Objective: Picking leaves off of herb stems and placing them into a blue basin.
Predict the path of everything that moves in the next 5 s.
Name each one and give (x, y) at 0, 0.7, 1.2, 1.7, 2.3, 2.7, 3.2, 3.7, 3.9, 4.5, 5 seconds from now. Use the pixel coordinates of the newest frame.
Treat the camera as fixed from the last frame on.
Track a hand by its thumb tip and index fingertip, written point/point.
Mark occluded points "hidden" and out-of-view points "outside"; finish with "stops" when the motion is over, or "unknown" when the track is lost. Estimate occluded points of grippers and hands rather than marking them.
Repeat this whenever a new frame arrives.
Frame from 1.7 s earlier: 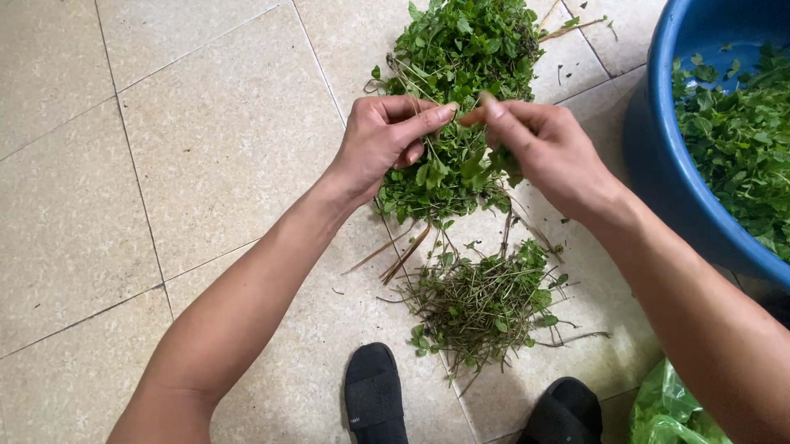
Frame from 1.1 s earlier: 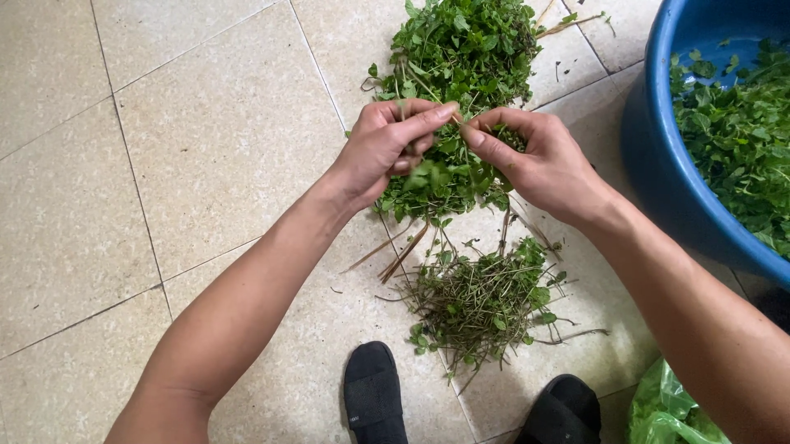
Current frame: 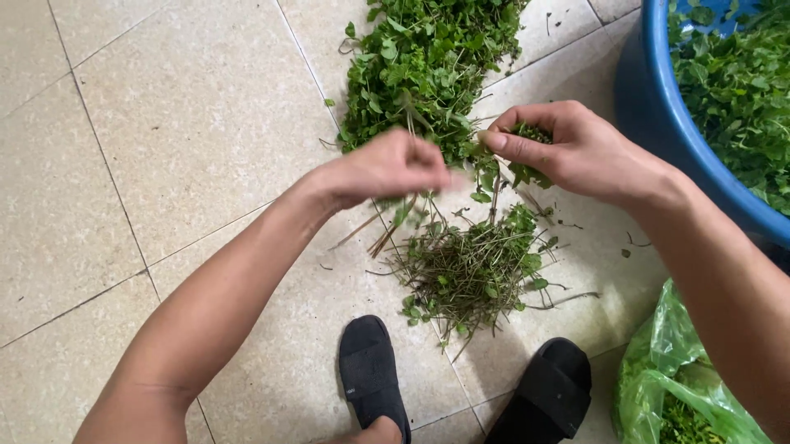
bunch of leafy herb sprigs: (417, 148) (437, 98) (425, 87) (434, 100) (427, 90) (419, 84) (467, 163) (425, 142) (428, 135) (445, 103) (451, 128)
handful of plucked herb leaves: (528, 148) (508, 151) (519, 145) (499, 148) (501, 148) (496, 163) (555, 127) hidden hidden hidden hidden
left hand: (463, 186)/(441, 193) (454, 106)/(457, 125) (447, 94)/(440, 114) (449, 103)/(438, 123) (447, 97)/(433, 120) (439, 87)/(425, 114) (494, 164)/(482, 166) (411, 88)/(455, 116) (416, 81)/(464, 92) (427, 79)/(464, 87) (456, 95)/(444, 136)
right hand: (487, 149)/(482, 154) (472, 148)/(462, 151) (500, 111)/(492, 135) (463, 137)/(457, 133) (472, 127)/(467, 138) (465, 146)/(446, 151) (558, 110)/(546, 106) outside outside/(783, 14) (468, 131)/(469, 124) (469, 132)/(461, 139)

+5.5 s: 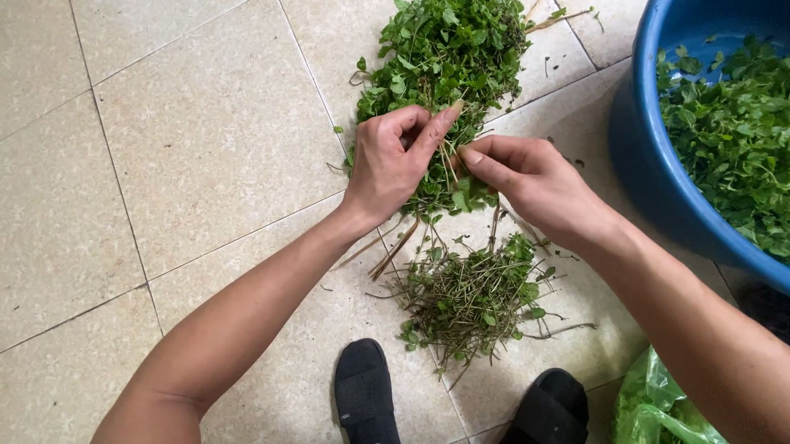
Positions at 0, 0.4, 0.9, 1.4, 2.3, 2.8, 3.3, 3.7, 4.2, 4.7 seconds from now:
bunch of leafy herb sprigs: (444, 148) (451, 133) (449, 126) (447, 127) (445, 126) (437, 143) hidden hidden hidden hidden
leafy herb sprig: hidden hidden hidden hidden hidden hidden hidden (425, 137) (462, 172) (452, 173)
left hand: (451, 116)/(435, 152) (452, 126)/(440, 155) (441, 121)/(439, 154) (443, 112)/(447, 128) (442, 119)/(443, 125) (441, 137)/(447, 143) (414, 155)/(414, 153) (413, 131)/(418, 117) (454, 157)/(428, 72) (443, 164)/(445, 154)
right hand: (466, 160)/(453, 171) (482, 143)/(476, 150) (496, 121)/(495, 134) (468, 152)/(450, 157) (456, 154)/(445, 170) (468, 167)/(463, 182) (519, 161)/(503, 175) (500, 177)/(478, 171) (479, 135)/(464, 128) (494, 147)/(489, 155)

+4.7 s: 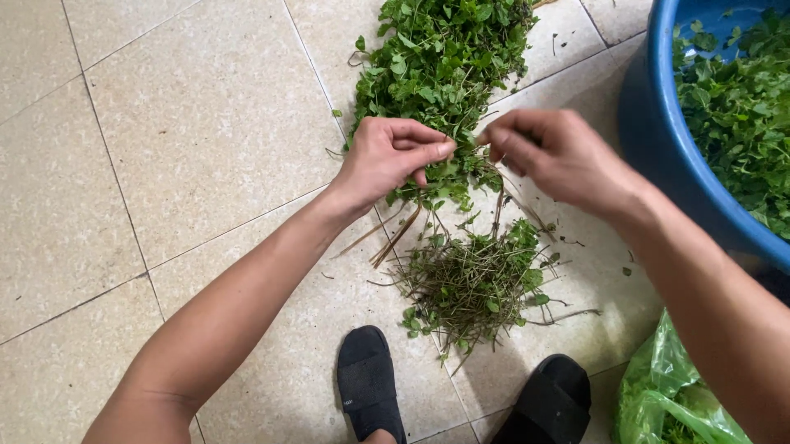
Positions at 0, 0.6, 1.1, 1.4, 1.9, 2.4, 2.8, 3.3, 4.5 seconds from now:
leafy herb sprig: (454, 163) (458, 145) (452, 135) (454, 128) (453, 117) (450, 283) hidden hidden hidden
small herb sprig: hidden hidden hidden hidden hidden hidden hidden (441, 223) (471, 207)
left hand: (445, 154)/(447, 143) (450, 130)/(452, 137) (450, 126)/(445, 133) (453, 127)/(451, 134) (445, 116)/(448, 116) (441, 280)/(438, 280) (438, 230)/(432, 212) (428, 220)/(440, 209) (468, 207)/(466, 210)
right hand: (498, 135)/(493, 143) (466, 153)/(466, 148) (466, 145)/(455, 143) (465, 148)/(462, 157) (472, 136)/(463, 150) (496, 161)/(494, 185) (468, 218)/(464, 218) (507, 268)/(501, 268) (492, 193)/(478, 197)

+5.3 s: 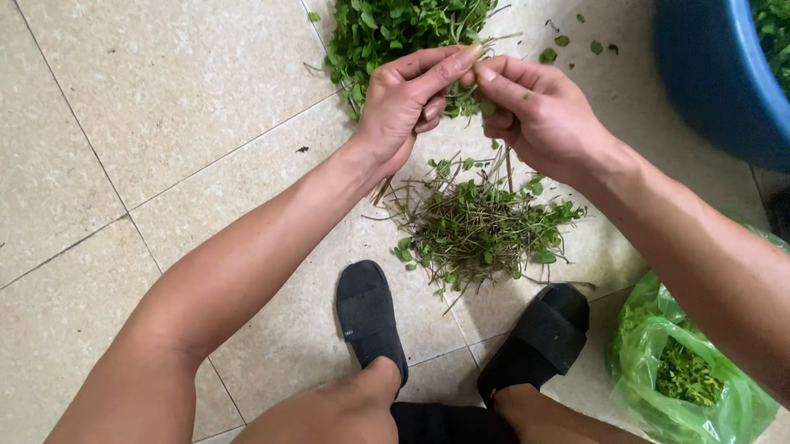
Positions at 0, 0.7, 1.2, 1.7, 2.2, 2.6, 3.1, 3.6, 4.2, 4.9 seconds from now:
handful of plucked herb leaves: (496, 109) hidden hidden hidden (560, 110) (558, 150) (559, 146) (568, 130) (522, 89) (493, 69)
small herb sprig: hidden (453, 182) (458, 143) (479, 114) hidden hidden hidden hidden hidden hidden
leafy herb sprig: hidden hidden hidden hidden hidden hidden hidden (456, 110) (425, 73) (444, 63)
left hand: (458, 65)/(469, 56) (448, 194)/(448, 190) (445, 138)/(450, 138) (464, 118)/(460, 117) (455, 154)/(457, 151) (458, 157)/(459, 153) (459, 157)/(461, 161) (440, 112)/(443, 114) outside (449, 22)/(449, 25)
right hand: (485, 71)/(470, 93) (469, 153)/(461, 157) (466, 148)/(470, 151) (485, 106)/(490, 106) (558, 72)/(539, 89) (540, 147)/(535, 149) (550, 147)/(545, 148) (562, 117)/(550, 115) (505, 68)/(469, 59) (448, 71)/(442, 83)

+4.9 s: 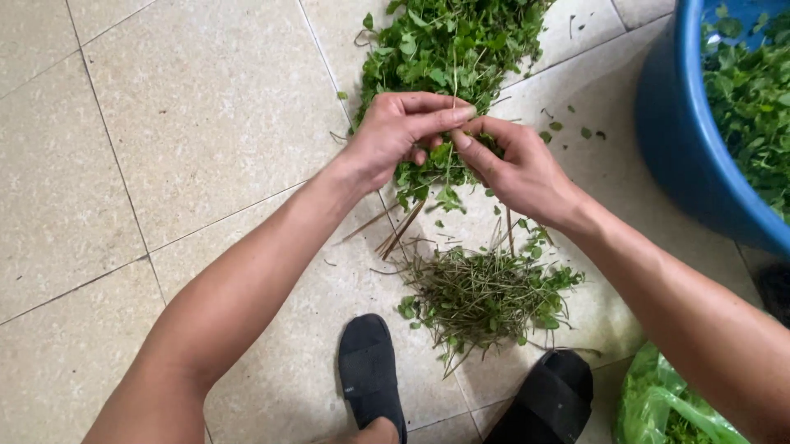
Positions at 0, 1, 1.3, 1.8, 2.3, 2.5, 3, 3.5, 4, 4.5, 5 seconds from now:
handful of plucked herb leaves: (491, 146) (498, 141) (501, 146) (522, 160) (559, 172) (560, 172) (531, 152) (514, 126) (516, 127) (566, 96) (539, 131)
leafy herb sprig: (452, 138) (469, 146) (465, 127) (477, 143) hidden hidden hidden hidden hidden hidden hidden
leafy herb sprig: hidden hidden hidden hidden (459, 150) (465, 157) (459, 132) (464, 117) (466, 132) (444, 154) (456, 140)
left hand: (457, 108)/(456, 110) (463, 103)/(463, 94) (456, 92)/(457, 87) (487, 135)/(485, 138) (435, 159)/(446, 164) (451, 166)/(451, 167) (451, 129)/(450, 123) (453, 124)/(455, 119) (463, 141)/(466, 134) (444, 130)/(448, 128) (446, 117)/(454, 121)
right hand: (455, 145)/(449, 153) (471, 134)/(452, 141) (478, 134)/(459, 144) (523, 129)/(510, 141) (544, 147)/(525, 158) (542, 150)/(525, 160) (516, 115)/(484, 136) (474, 112)/(470, 110) (479, 114)/(466, 107) (524, 102)/(521, 130) (492, 136)/(483, 135)

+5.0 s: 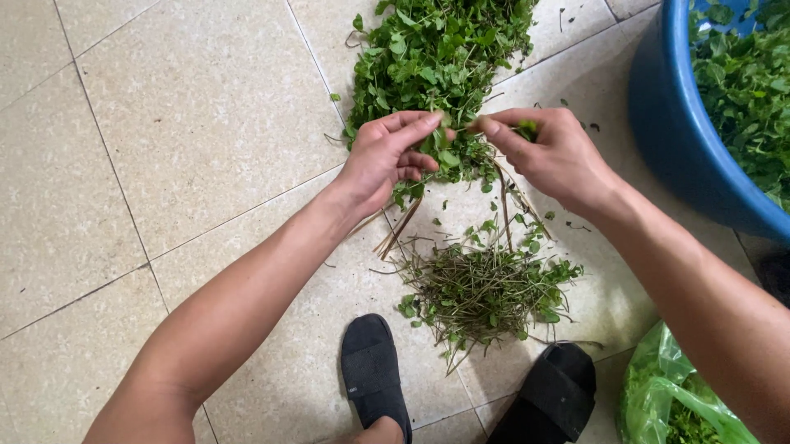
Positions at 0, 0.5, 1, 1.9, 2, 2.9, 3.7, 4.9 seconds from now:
handful of plucked herb leaves: (526, 130) (521, 130) (516, 128) (542, 137) (539, 137) hidden hidden hidden
leafy herb sprig: (444, 141) (453, 130) (449, 121) (461, 250) hidden hidden hidden hidden
leafy herb sprig: hidden hidden hidden hidden hidden (431, 141) (475, 120) (477, 116)
left hand: (433, 118)/(441, 122) (445, 120)/(454, 123) (447, 110)/(458, 111) (483, 279)/(479, 250) (469, 219)/(462, 229) (421, 110)/(436, 109) (465, 113)/(467, 107) (464, 105)/(461, 104)
right hand: (479, 136)/(471, 135) (470, 118)/(462, 104) (477, 124)/(467, 140) (525, 112)/(519, 131) (520, 113)/(514, 134) (777, 0)/outside (483, 124)/(485, 136) (487, 118)/(481, 132)

